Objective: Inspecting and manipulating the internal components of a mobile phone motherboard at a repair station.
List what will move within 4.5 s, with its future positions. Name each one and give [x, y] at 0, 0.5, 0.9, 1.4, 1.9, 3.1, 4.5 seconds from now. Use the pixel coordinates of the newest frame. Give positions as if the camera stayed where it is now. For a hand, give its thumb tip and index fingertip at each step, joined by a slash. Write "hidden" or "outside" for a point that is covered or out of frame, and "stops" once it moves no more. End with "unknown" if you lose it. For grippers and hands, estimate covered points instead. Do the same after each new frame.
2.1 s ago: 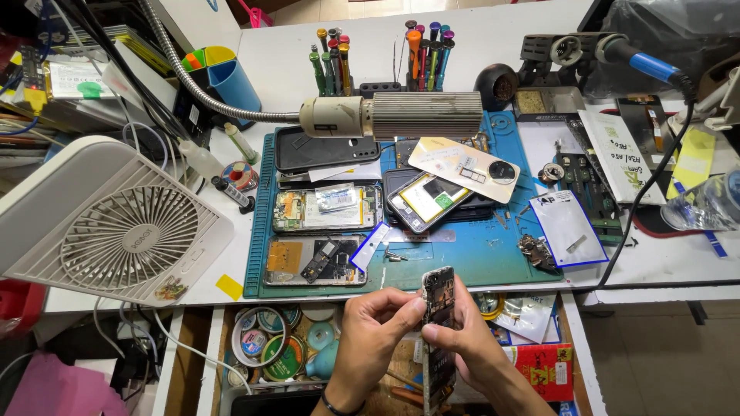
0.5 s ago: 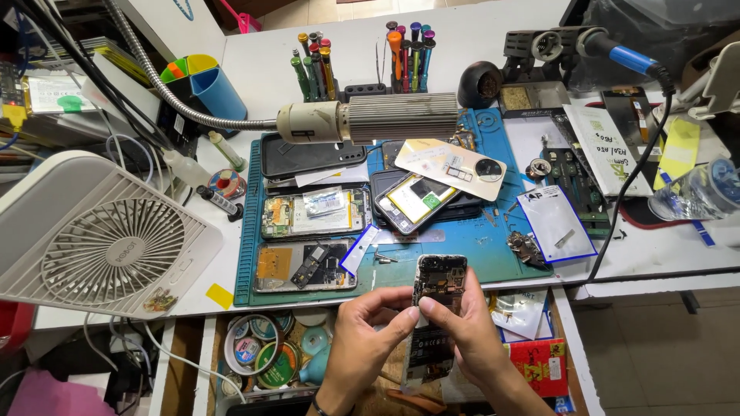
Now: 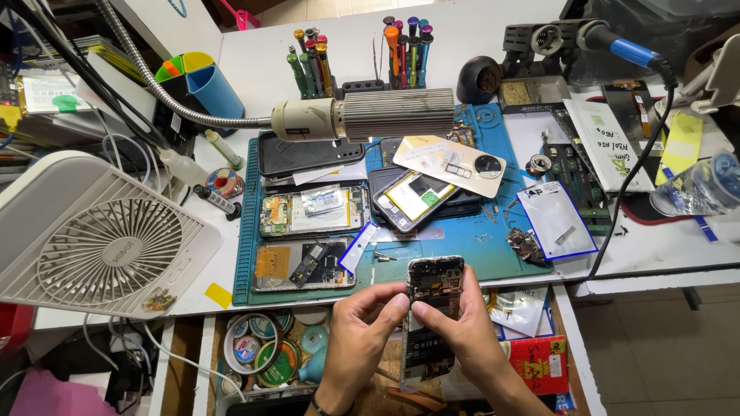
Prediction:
opened phone chassis with exposed motherboard: [432, 321] [437, 323] [437, 324] [437, 323] [440, 321] [445, 317] [446, 302]
left hand: [406, 298]/[409, 286] [408, 303]/[416, 294] [410, 305]/[418, 297] [409, 304]/[419, 302] [410, 303]/[418, 297] [414, 307]/[422, 290] [432, 334]/[439, 308]
right hand: [415, 304]/[430, 269] [430, 295]/[452, 257] [427, 296]/[433, 261] [427, 295]/[434, 260] [426, 292]/[434, 265] [434, 287]/[438, 262] [444, 309]/[450, 236]

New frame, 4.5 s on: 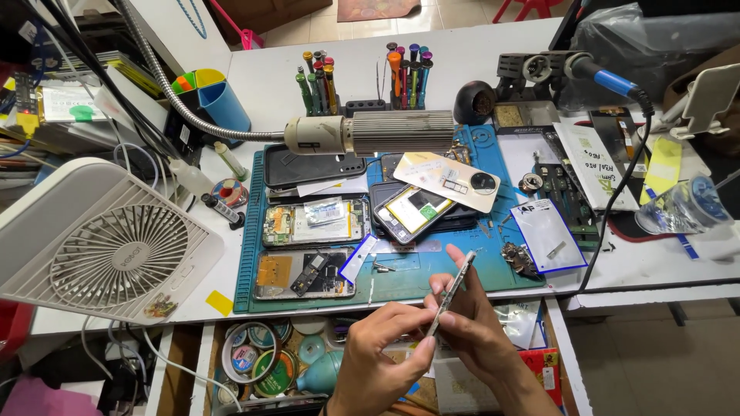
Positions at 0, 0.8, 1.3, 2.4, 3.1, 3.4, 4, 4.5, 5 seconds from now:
opened phone chassis with exposed motherboard: [445, 307] [416, 333] [417, 335] [421, 339] [425, 338] [429, 335] [428, 330] stops
left hand: [432, 338]/[439, 313] [409, 315]/[416, 298] [408, 314]/[417, 300] [418, 321]/[422, 302] [420, 323]/[428, 302] [426, 331]/[433, 308] [426, 325]/[433, 306] [426, 328]/[432, 308] [428, 332]/[433, 305]
right hand: [443, 314]/[449, 246] [405, 338]/[419, 264] [405, 343]/[417, 267] [422, 321]/[415, 289] [428, 312]/[418, 289] [438, 306]/[429, 284] stops

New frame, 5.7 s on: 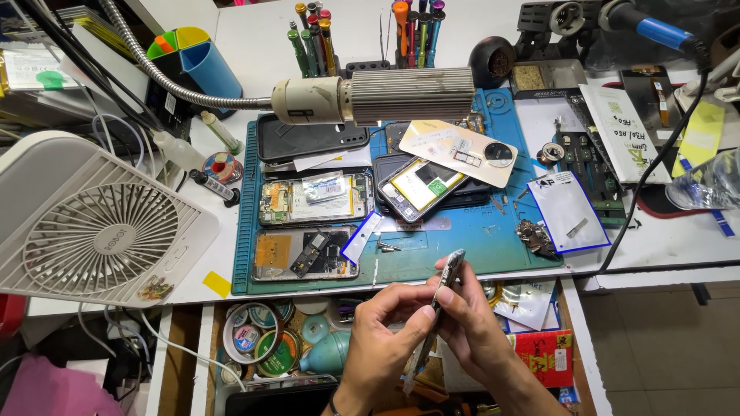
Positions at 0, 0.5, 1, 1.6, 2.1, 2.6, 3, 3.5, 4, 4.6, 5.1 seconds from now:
left hand: [434, 310]/[441, 292] [433, 314]/[438, 294] [433, 313]/[439, 293] [431, 313]/[439, 292] [415, 301]/[420, 289] [417, 301]/[420, 295] [416, 302]/[419, 295] [417, 301]/[420, 297] [419, 301]/[425, 292] [423, 306]/[422, 295] [422, 306]/[424, 297]
right hand: [441, 292]/[438, 266] [442, 301]/[437, 267] [442, 300]/[437, 266] [440, 299]/[436, 269] [419, 310]/[427, 260] [419, 311]/[429, 258] [420, 311]/[425, 260] [420, 310]/[421, 264] [426, 303]/[415, 267] [427, 304]/[417, 263] [435, 299]/[413, 267]

